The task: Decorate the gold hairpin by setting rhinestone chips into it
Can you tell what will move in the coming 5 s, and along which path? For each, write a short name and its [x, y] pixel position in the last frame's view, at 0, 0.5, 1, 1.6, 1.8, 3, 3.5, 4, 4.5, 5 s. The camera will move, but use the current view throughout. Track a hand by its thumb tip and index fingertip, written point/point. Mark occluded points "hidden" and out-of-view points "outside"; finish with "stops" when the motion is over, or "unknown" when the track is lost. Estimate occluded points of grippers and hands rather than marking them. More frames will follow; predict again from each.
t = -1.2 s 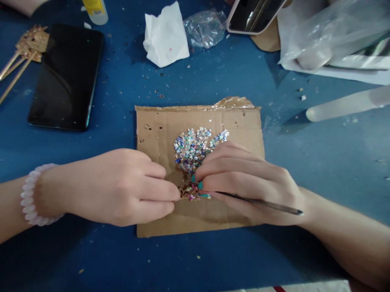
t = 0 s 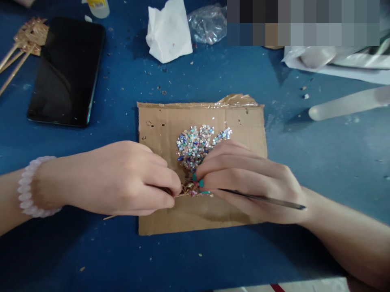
metal tweezers: [258, 199] [259, 198] [261, 200] [264, 201] [268, 199] [269, 203] stops
right hand: [209, 183]/[205, 193] [208, 187]/[204, 192] [211, 184]/[205, 193] [215, 187]/[206, 192] [215, 190]/[209, 195] [221, 191]/[210, 199] [225, 191]/[209, 199] [219, 195]/[206, 198] [229, 192]/[207, 197] [227, 190]/[205, 198]

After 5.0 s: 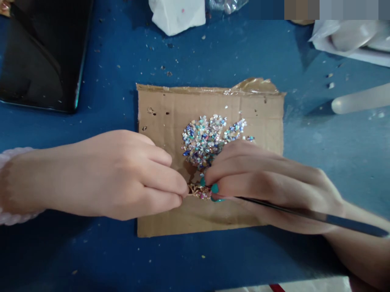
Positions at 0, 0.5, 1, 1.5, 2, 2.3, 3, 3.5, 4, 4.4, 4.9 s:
gold hairpin with rhinestones: [196, 192] [196, 192] [196, 192] [194, 194] [201, 198] [203, 203] [208, 214] [208, 214] [201, 200] [196, 192] [196, 189]
metal tweezers: [302, 213] [305, 219] [302, 218] [288, 220] [260, 184] [276, 170] [250, 180] [258, 194] [289, 188] [312, 196] [270, 195]
right hand: [245, 194]/[214, 199] [234, 193]/[220, 203] [243, 196]/[218, 204] [226, 200]/[223, 210] [229, 181]/[225, 191] [244, 173]/[236, 175] [234, 178]/[218, 181] [238, 189]/[221, 193] [259, 185]/[245, 186] [270, 195]/[260, 195] [238, 198]/[229, 200]

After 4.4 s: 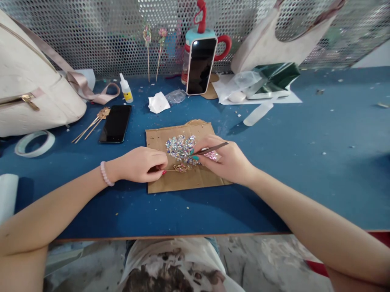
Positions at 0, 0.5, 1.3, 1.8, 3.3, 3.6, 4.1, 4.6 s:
metal tweezers: [209, 150] [200, 155] [196, 153] [196, 152] [196, 152] [196, 152] [197, 153] [200, 150]
left hand: [162, 170]/[159, 172] [164, 170]/[167, 172] stops
right hand: [198, 154]/[195, 155] [189, 160]/[187, 163] [186, 161]/[184, 160] [185, 160]/[185, 160] [186, 161]/[185, 161] [186, 161]/[186, 161] [187, 162]/[185, 162] [188, 159]/[187, 158]

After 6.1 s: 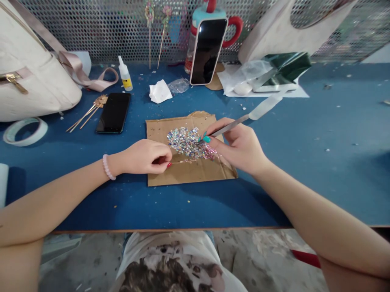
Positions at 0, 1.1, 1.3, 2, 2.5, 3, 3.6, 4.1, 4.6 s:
metal tweezers: [224, 129] [218, 133] [217, 133] [214, 138] [210, 142] [206, 145] [205, 146] [205, 146] [211, 141]
right hand: [204, 138]/[205, 136] [202, 142]/[201, 140] [202, 142]/[201, 141] [201, 145]/[198, 144] [198, 148]/[196, 148] [196, 150]/[194, 151] [196, 150]/[194, 152] [196, 148]/[193, 150] [200, 146]/[197, 148]

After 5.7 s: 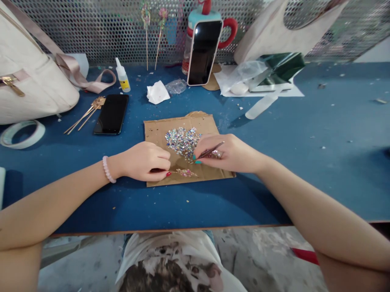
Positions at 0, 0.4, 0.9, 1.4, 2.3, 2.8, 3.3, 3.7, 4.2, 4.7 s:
metal tweezers: [209, 151] [209, 150] [214, 123] [201, 73] [202, 72] [201, 73] [208, 61] [214, 51] stops
right hand: [197, 158]/[197, 162] [197, 155]/[197, 159] [198, 130]/[198, 129] [190, 80]/[192, 77] stops

